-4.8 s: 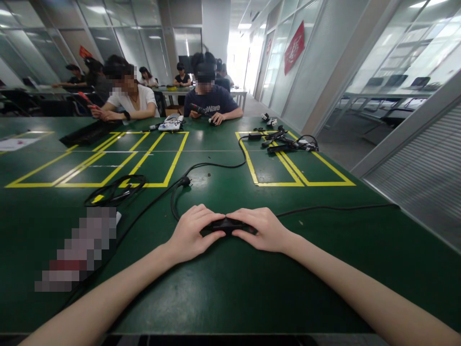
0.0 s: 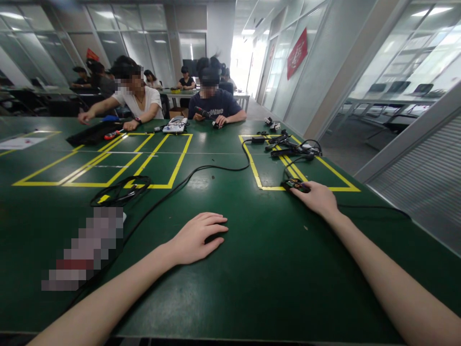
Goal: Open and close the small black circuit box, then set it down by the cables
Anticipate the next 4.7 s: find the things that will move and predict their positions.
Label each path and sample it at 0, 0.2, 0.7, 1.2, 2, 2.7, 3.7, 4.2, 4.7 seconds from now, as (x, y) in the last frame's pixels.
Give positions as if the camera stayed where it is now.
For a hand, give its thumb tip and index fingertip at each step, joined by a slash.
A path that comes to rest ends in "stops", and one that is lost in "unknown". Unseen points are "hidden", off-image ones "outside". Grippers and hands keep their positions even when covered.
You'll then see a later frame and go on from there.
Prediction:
small black circuit box with power cord: (300, 187) (258, 203) (230, 234) (230, 234) (228, 230) (224, 221) stops
black plastic box lid: hidden hidden (228, 220) (229, 218) (227, 212) (223, 205) (227, 205) stops
left hand: (222, 240)/(230, 234) (223, 237)/(232, 226) (228, 248)/(234, 225) (227, 252)/(233, 217) (215, 226)/(222, 222) (214, 218)/(218, 216) (218, 225)/(221, 214) (218, 223)/(221, 210) (212, 221)/(221, 208)
right hand: (285, 190)/(291, 191) (254, 210)/(256, 206) (234, 241)/(230, 228) (231, 242)/(229, 230) (234, 237)/(229, 225) (232, 223)/(227, 211) (235, 230)/(230, 215) (236, 227)/(231, 216) (238, 225)/(232, 214)

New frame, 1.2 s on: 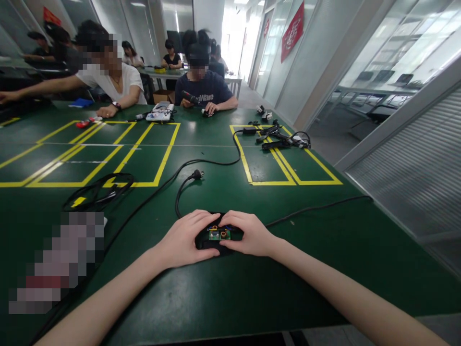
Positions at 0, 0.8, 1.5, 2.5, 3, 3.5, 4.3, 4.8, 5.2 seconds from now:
small black circuit box with power cord: (219, 235) (217, 230) (213, 221) (215, 222) (215, 221) (215, 221) (215, 219) (216, 218) (218, 225)
black plastic box lid: (218, 218) (216, 212) (212, 205) (216, 205) stops
left hand: (217, 252)/(222, 218) (204, 227)/(211, 222) (203, 219)/(207, 215) (207, 225)/(210, 214) (207, 223)/(210, 209) (201, 221)/(210, 207) (202, 218)/(208, 210) (203, 217)/(206, 217) (201, 221)/(206, 221)
right hand: (220, 243)/(218, 231) (223, 236)/(218, 224) (221, 223)/(216, 211) (224, 229)/(219, 214) (225, 226)/(220, 215) (227, 224)/(221, 213) (228, 236)/(223, 219) (224, 237)/(228, 224) (237, 221)/(238, 223)

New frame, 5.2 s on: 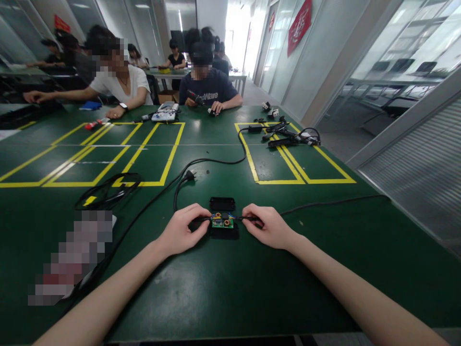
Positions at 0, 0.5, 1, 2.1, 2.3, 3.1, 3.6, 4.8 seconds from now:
black plastic box lid: (223, 204) (223, 204) (223, 204) (223, 204) (223, 204) (223, 204) (223, 209) (222, 219)
left hand: (207, 220)/(212, 220) (207, 228)/(211, 230) (207, 226)/(212, 227) (205, 228)/(216, 229) (205, 227)/(215, 228) (211, 222)/(214, 207) (214, 234)/(216, 216) (215, 234)/(221, 214)
right hand: (244, 221)/(245, 222) (246, 227)/(241, 227) (244, 225)/(236, 224) (236, 234)/(240, 230) (236, 232)/(239, 229) (238, 213)/(233, 200) (236, 214)/(228, 200) (235, 221)/(233, 219)

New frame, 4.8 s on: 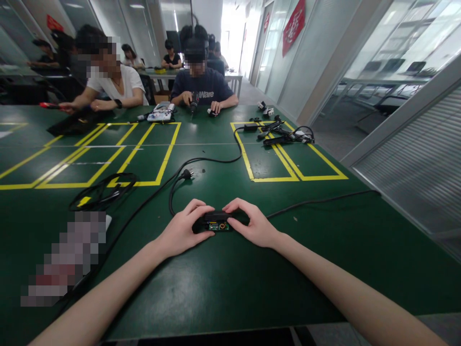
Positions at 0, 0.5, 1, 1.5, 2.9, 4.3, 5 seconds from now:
small black circuit box with power cord: (218, 226) (218, 225) (218, 224) (219, 227) (218, 225) (316, 152) (309, 175)
left hand: (210, 231)/(215, 211) (214, 230)/(214, 221) (214, 229)/(217, 218) (219, 234)/(217, 222) (219, 230)/(214, 222) (211, 229)/(218, 221) (211, 230)/(217, 220)
right hand: (229, 218)/(227, 216) (226, 232)/(219, 218) (219, 231)/(217, 218) (219, 235)/(218, 222) (221, 230)/(218, 220) (310, 157)/(317, 149) (302, 176)/(310, 171)

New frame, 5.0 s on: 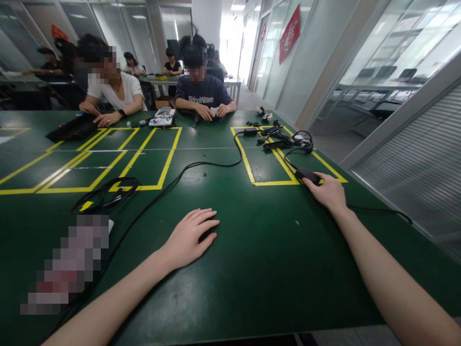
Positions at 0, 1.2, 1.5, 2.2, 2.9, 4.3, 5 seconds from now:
small black circuit box with power cord: (310, 179) (317, 177) (313, 179) (223, 242) (225, 234) (222, 226) (225, 240)
black plastic box lid: hidden hidden hidden (222, 225) (222, 212) stops
left hand: (213, 234)/(220, 224) (213, 235)/(221, 226) (213, 235)/(221, 226) (222, 249)/(222, 238) (217, 239)/(223, 221) (203, 226)/(207, 226) (203, 240)/(209, 242)
right hand: (302, 179)/(310, 175) (309, 178)/(316, 171) (304, 181)/(310, 178) (226, 251)/(217, 238) (228, 246)/(219, 219) (243, 222)/(243, 225) (244, 234)/(246, 236)

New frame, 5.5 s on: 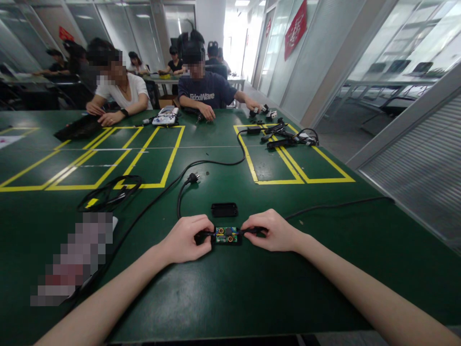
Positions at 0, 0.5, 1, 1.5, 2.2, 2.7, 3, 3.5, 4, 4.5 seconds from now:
black plastic box lid: (225, 210) (225, 210) (225, 210) (225, 210) (225, 210) (224, 209) (226, 214) (225, 215) (225, 223) (227, 224)
left hand: (207, 237)/(212, 238) (207, 234)/(212, 235) (209, 228)/(214, 229) (209, 228)/(215, 230) (210, 227)/(210, 236) (217, 235)/(217, 206) (216, 238)/(218, 221) (215, 237)/(214, 217) (215, 237)/(215, 226) (217, 231)/(217, 225)
right hand: (245, 235)/(241, 235) (244, 231)/(238, 230) (240, 231)/(239, 227) (240, 230)/(241, 230) (242, 230)/(243, 234) (237, 213)/(233, 204) (237, 218)/(236, 213) (237, 219)/(234, 213) (239, 232)/(235, 225) (236, 236)/(226, 223)

